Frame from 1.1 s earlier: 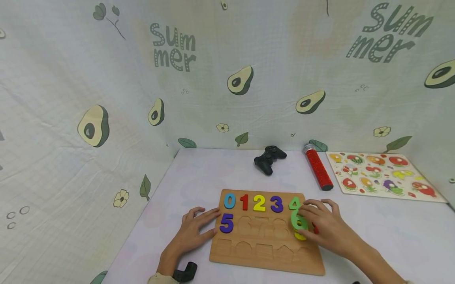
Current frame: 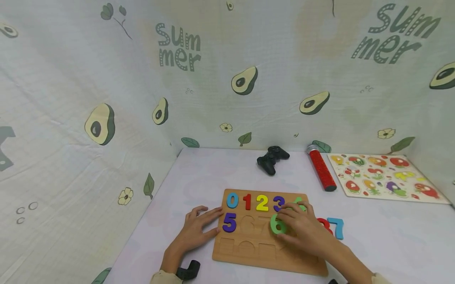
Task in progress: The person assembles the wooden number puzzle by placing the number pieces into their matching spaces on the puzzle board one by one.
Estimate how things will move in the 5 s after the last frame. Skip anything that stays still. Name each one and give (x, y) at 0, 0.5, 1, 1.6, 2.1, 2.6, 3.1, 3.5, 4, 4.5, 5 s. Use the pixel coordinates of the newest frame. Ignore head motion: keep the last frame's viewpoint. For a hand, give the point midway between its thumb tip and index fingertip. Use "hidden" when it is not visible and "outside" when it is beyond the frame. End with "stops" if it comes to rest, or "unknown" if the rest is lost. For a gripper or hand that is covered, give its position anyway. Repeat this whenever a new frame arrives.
green number 6 piece: (278, 224) (264, 224) (256, 224) (250, 224) stops
right hand: (278, 231) (263, 232) (255, 231) (249, 230) (247, 231) (246, 228) (257, 227) (277, 230) (299, 230) (313, 231) (325, 232)

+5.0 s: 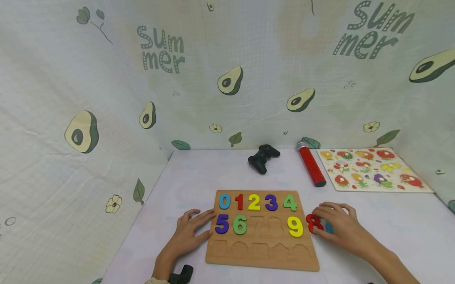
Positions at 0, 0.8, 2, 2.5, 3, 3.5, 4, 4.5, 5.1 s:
blue number 7 piece: (329, 226) (329, 221) (328, 221) (318, 220) (306, 222) (295, 223) (285, 224) (275, 223) (265, 223)
right hand: (315, 228) (330, 229) (330, 231) (319, 229) (306, 230) (294, 230) (284, 230) (274, 230) (263, 229)

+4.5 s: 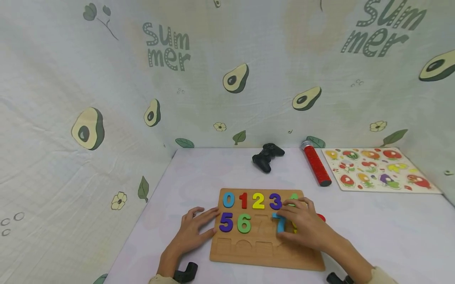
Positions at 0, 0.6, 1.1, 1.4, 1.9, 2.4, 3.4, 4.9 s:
blue number 7 piece: (280, 222) (270, 222) (264, 222) stops
right hand: (279, 229) (268, 228) (263, 228) (261, 227) (261, 228) (277, 228) (308, 228) (324, 231)

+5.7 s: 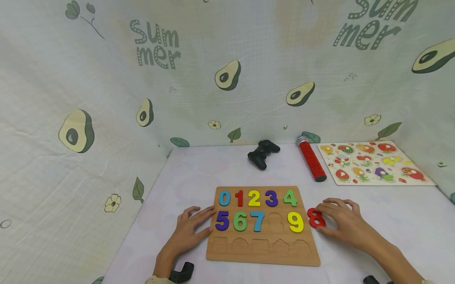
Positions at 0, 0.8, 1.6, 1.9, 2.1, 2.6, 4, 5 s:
right hand: (319, 226) (319, 225) (319, 225) (319, 225) (318, 225) (317, 225) (312, 225) (310, 226)

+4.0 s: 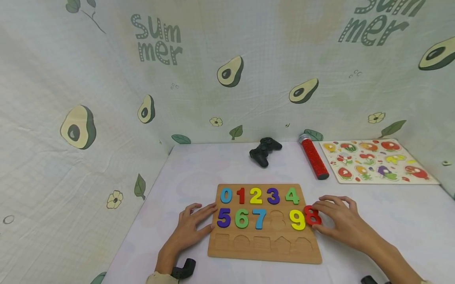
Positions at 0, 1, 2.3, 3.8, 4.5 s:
red number 8 piece: (312, 215) (310, 217) (304, 218) (296, 218) (291, 219)
right hand: (315, 224) (312, 224) (306, 224) (298, 224) (293, 225)

